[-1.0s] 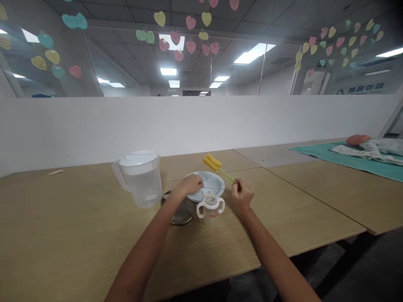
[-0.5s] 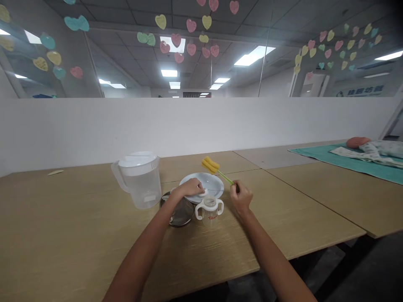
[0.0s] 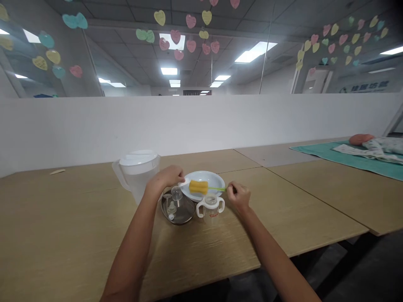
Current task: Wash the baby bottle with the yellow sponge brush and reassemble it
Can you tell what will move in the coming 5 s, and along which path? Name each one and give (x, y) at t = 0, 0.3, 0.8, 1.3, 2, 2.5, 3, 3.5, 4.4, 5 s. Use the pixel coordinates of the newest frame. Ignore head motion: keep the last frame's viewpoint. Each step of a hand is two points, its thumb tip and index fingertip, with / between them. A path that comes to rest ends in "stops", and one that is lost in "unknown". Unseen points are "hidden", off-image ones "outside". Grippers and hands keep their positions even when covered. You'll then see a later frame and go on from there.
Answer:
yellow sponge brush with green handle: (205, 188) (207, 183) (208, 183) (208, 183) (208, 184) (208, 185) (208, 184) (208, 184) (208, 185) (229, 168)
white screw collar with nipple: (183, 182) (171, 194) (172, 205) (173, 204) (173, 205) (173, 207) (172, 207) (173, 207) (179, 206) (178, 206)
left hand: (187, 179)/(184, 180) (175, 197)/(172, 194) (177, 208)/(173, 202) (176, 209)/(172, 201) (175, 208)/(172, 202) (171, 209)/(173, 203) (169, 205)/(175, 203) (168, 206)/(175, 204) (179, 201)/(179, 200) (207, 194)/(206, 197)
right hand: (231, 187)/(228, 189) (233, 184)/(230, 187) (233, 184)/(230, 187) (233, 185)/(230, 187) (233, 184)/(229, 187) (233, 184)/(229, 187) (233, 184)/(229, 187) (233, 184)/(230, 187) (233, 184)/(230, 187) (245, 181)/(239, 182)

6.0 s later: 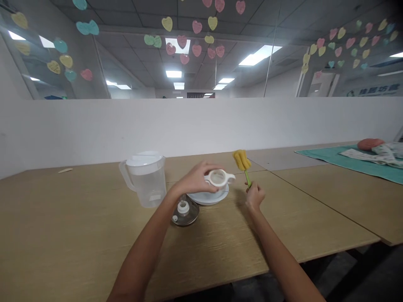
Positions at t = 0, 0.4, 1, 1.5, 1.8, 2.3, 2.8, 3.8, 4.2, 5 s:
yellow sponge brush with green handle: (244, 168) (222, 179) (218, 181) (220, 185) (218, 182) (230, 191) (245, 173) (270, 220) (221, 226) (260, 207)
clear baby bottle with white handles: (217, 180) (196, 171) (198, 173) (206, 179) (195, 172) (215, 184) (215, 195) (187, 173) (187, 174) (188, 176)
left hand: (218, 191)/(224, 171) (197, 176)/(203, 163) (199, 174)/(207, 173) (211, 181)/(216, 180) (199, 171)/(204, 171) (221, 181)/(210, 156) (216, 201)/(219, 179) (193, 171)/(190, 164) (193, 171)/(190, 164) (194, 174)/(190, 168)
right hand: (252, 184)/(246, 184) (242, 185)/(237, 185) (241, 183)/(238, 182) (233, 187)/(230, 184) (244, 183)/(242, 181) (233, 194)/(234, 197) (251, 184)/(251, 184) (288, 247)/(281, 237) (245, 258)/(232, 240) (270, 232)/(263, 218)

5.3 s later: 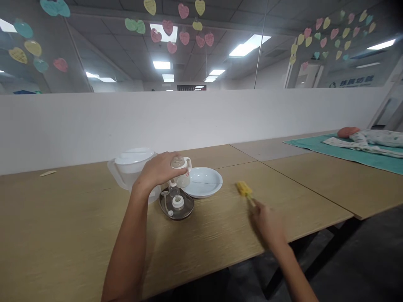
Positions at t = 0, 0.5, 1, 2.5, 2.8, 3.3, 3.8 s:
yellow sponge brush with green handle: (248, 195) (212, 216) (208, 212) (236, 199) (233, 213) (227, 237) (324, 219)
clear baby bottle with white handles: (181, 173) (180, 173) (180, 174) (183, 174) (185, 175) (186, 178) (189, 180)
left hand: (185, 170)/(183, 163) (185, 170)/(182, 163) (186, 171)/(182, 163) (189, 172)/(185, 166) (190, 172)/(186, 165) (193, 175)/(189, 167) (195, 178)/(192, 167)
right hand: (259, 210)/(254, 202) (230, 242)/(220, 228) (227, 237)/(215, 222) (251, 222)/(244, 208) unknown

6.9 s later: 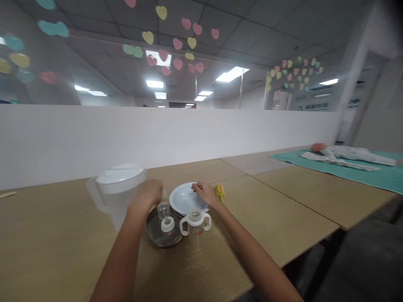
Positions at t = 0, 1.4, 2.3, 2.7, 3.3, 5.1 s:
bottle straw with clear disc and white weight: hidden (191, 183) (192, 183) (196, 184) (199, 186) (190, 190)
thin wire straw brush: (194, 192) (220, 187) (220, 187) (212, 186) (213, 186) hidden
left hand: (159, 202)/(160, 201) (187, 182)/(192, 186) (189, 181)/(194, 185) (194, 184)/(199, 189) (197, 185)/(201, 190) (187, 189)/(192, 189)
right hand: (193, 184)/(192, 191) (218, 177)/(210, 184) (221, 178)/(212, 184) (210, 179)/(204, 187) (220, 179)/(210, 185) (231, 184)/(223, 192)

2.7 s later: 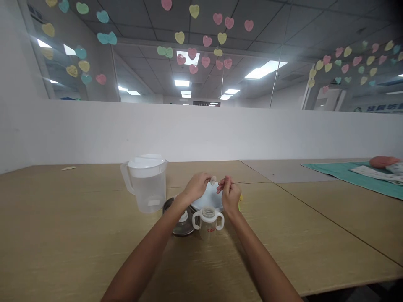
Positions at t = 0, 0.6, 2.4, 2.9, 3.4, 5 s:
bottle straw with clear disc and white weight: (213, 180) (215, 182) (206, 185) (204, 192) (208, 185) (208, 226)
thin wire straw brush: (229, 183) (231, 183) hidden hidden hidden (215, 199)
left hand: (210, 181)/(215, 186) (213, 181)/(217, 187) (203, 184)/(208, 185) (204, 189)/(207, 191) (212, 174)/(216, 178) unknown
right hand: (228, 178)/(220, 185) (239, 179)/(227, 184) (250, 187)/(240, 194) (243, 186)/(236, 197) (241, 187)/(234, 197) (234, 186)/(231, 193)

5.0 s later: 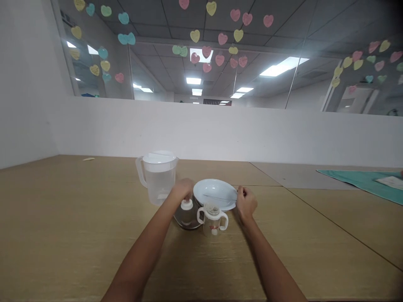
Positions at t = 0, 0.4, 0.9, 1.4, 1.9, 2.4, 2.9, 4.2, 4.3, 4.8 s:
white screw collar with nipple: hidden (220, 182) (236, 190) (232, 189) (210, 201) (215, 203) (216, 204) (217, 209) stops
right hand: (242, 186)/(238, 192) (219, 191)/(225, 177) (228, 192)/(231, 182) (226, 190)/(229, 183) (206, 208)/(206, 195) (209, 210)/(211, 198) (207, 211)/(212, 200) (209, 216)/(221, 204) (209, 217)/(221, 203) (212, 215)/(222, 200)

